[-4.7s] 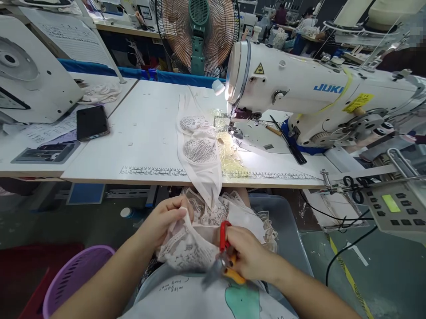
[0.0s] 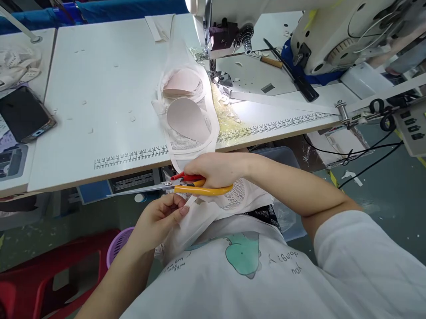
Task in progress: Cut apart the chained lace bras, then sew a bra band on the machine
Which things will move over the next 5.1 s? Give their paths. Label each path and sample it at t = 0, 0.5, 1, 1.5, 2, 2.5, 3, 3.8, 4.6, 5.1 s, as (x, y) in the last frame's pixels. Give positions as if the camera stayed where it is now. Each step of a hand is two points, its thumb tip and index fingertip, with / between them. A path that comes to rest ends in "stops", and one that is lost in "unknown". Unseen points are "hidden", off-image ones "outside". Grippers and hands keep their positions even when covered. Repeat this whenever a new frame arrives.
red and orange scissors: (178, 185) (174, 192) (172, 198) (218, 213) (212, 215) (225, 199) (262, 197) (231, 199) (240, 197) (247, 201)
pale pink lace bra: (196, 215) (197, 218) (195, 220) (181, 224) (179, 231) (195, 224) (210, 216) (204, 218) stops
left hand: (190, 208)/(182, 214) (189, 208)/(189, 208) (187, 207)/(188, 206) (173, 206)/(177, 212) (180, 209)/(179, 221) (188, 212)/(190, 216) (195, 211)/(200, 212) (187, 207)/(198, 204) (172, 212)/(163, 228) (173, 200)/(167, 195)
right hand: (196, 191)/(201, 183) (191, 199)/(199, 189) (192, 205)/(199, 191) (216, 238)/(228, 216) (209, 236)/(225, 223) (213, 220)/(236, 207) (248, 202)/(265, 205) (235, 201)/(243, 202) (244, 204)/(251, 203) (246, 210)/(255, 207)

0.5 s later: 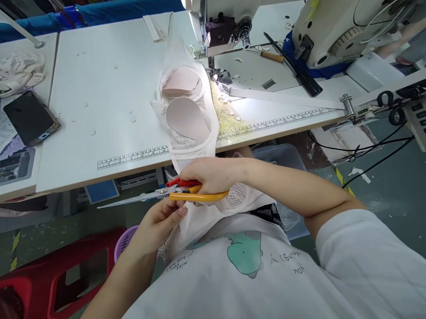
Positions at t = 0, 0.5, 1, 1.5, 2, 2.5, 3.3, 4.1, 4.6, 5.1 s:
red and orange scissors: (173, 192) (171, 199) (217, 213) (212, 214) (224, 199) (262, 196) (231, 198) (240, 196) (247, 201) (276, 173)
pale pink lace bra: (196, 217) (195, 219) (182, 224) (179, 231) (195, 223) (210, 215) (204, 217) (201, 216) (204, 214) (224, 207)
left hand: (188, 208)/(189, 208) (187, 207)/(189, 205) (173, 205)/(178, 211) (180, 209)/(180, 220) (188, 212)/(190, 215) (195, 210)/(200, 212) (187, 206)/(198, 204) (171, 212)/(163, 228) (173, 200)/(167, 195) (212, 187)/(210, 157)
right hand: (191, 199)/(198, 189) (191, 205)/(198, 190) (215, 238)/(227, 215) (209, 235)/(225, 222) (213, 220)/(235, 207) (248, 202)/(265, 204) (235, 201)/(243, 201) (244, 204)/(251, 202) (246, 209)/(256, 206) (250, 189)/(246, 180)

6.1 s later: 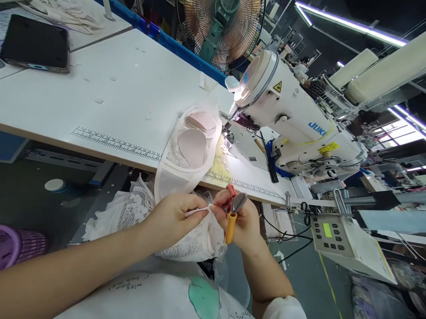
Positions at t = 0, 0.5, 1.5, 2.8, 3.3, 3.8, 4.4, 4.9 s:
red and orange scissors: (232, 211) (236, 212) (189, 232) (210, 248) (233, 232) (257, 254) (240, 229) (202, 209)
pale pink lace bra: (198, 237) (196, 238) (147, 219) (137, 232) (147, 226) (168, 225) (180, 219) (172, 226)
left hand: (206, 212)/(209, 220) (212, 211)/(207, 226) (154, 180)/(149, 180) (128, 200)/(116, 204) unknown
right hand: (212, 211)/(217, 207) (211, 212)/(221, 210) (186, 230)/(186, 231) (217, 246)/(217, 252) (222, 233)/(224, 235) (237, 253)/(240, 256) (230, 233)/(236, 238) (197, 215)/(208, 217)

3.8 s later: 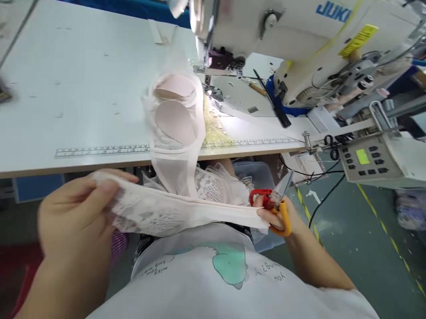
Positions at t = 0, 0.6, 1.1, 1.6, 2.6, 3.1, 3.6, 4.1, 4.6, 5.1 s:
red and orange scissors: (274, 206) (253, 188) (203, 184) (197, 247) (199, 228) (203, 202) (215, 206) (219, 216) (221, 222) (228, 220)
pale pink lace bra: (170, 211) (185, 200) (175, 210) (164, 241) (160, 226) (163, 205) (161, 220) (166, 218) (174, 218) (174, 221)
left hand: (120, 187)/(121, 187) (159, 164)/(159, 166) (157, 181)/(155, 184) (133, 262)/(112, 273) (128, 226)/(113, 254) (137, 198)/(147, 200) (117, 213)/(131, 221) (122, 214)/(135, 220) (128, 223)/(148, 221) (126, 218)/(146, 215)
right hand: (253, 211)/(257, 212) (243, 195)/(251, 197) (200, 191)/(212, 190) (198, 255)/(210, 235) (190, 234)/(207, 227) (200, 199)/(198, 197) (200, 212)/(203, 211) (203, 212)/(209, 214) (209, 213)/(214, 216) (210, 216)/(218, 219)

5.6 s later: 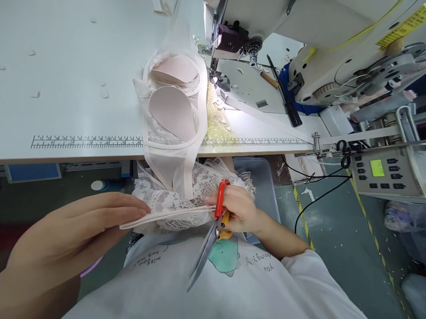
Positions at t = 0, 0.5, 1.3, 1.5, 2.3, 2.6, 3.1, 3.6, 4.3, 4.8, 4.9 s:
red and orange scissors: (218, 223) (217, 221) (229, 207) (230, 204) (225, 193) (217, 182) (210, 200) (208, 200) (211, 199) (214, 194) (215, 192)
pale pink lace bra: (172, 219) (170, 218) (188, 218) (193, 216) (188, 219) (187, 219) (176, 223) (172, 225) (171, 224) (169, 222) (171, 218)
left hand: (124, 213)/(151, 218) (133, 210)/(153, 215) (168, 201)/(167, 184) (180, 199)/(181, 180) (190, 194)/(193, 198) (184, 191)/(194, 203) (180, 187)/(170, 202) (179, 187)/(169, 201) (179, 187)/(170, 200) (176, 185)/(159, 201) (173, 183)/(160, 199)
right hand: (212, 215)/(208, 212) (211, 213)/(210, 215) (214, 215)/(218, 214) (217, 212)/(217, 205) (194, 190)/(201, 192) (187, 188)/(198, 185) (208, 228)/(212, 209) (203, 231)/(218, 210) (201, 219)/(223, 208) (202, 207)/(223, 202) (201, 209)/(221, 199)

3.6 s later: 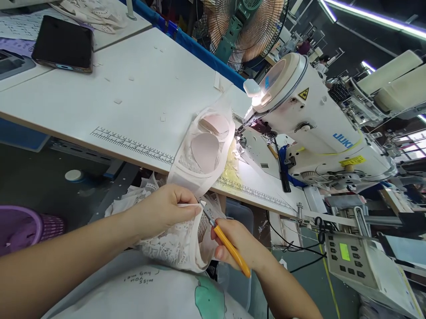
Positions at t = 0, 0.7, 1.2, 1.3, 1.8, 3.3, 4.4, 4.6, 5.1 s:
red and orange scissors: (217, 230) (217, 230) (219, 227) (222, 225) (202, 238) (209, 234) (215, 240) (223, 236) (202, 241)
pale pink lace bra: (183, 243) (183, 242) (183, 239) (184, 236) (173, 225) (178, 235) (189, 246) (193, 241) (184, 239)
left hand: (200, 209)/(187, 219) (201, 210)/(188, 218) (199, 207)/(180, 216) (197, 204)/(180, 214) (183, 197)/(182, 201) (162, 214)/(169, 212) (188, 236)/(192, 239) (187, 231)/(190, 234) (192, 228)/(193, 235)
right hand: (216, 256)/(217, 245) (208, 246)/(222, 244) (208, 236)/(223, 239) (209, 237)/(223, 234) (190, 238)/(198, 234) (198, 244)/(218, 244) (208, 243)/(221, 245) (217, 237)/(219, 238) (207, 238)/(212, 241)

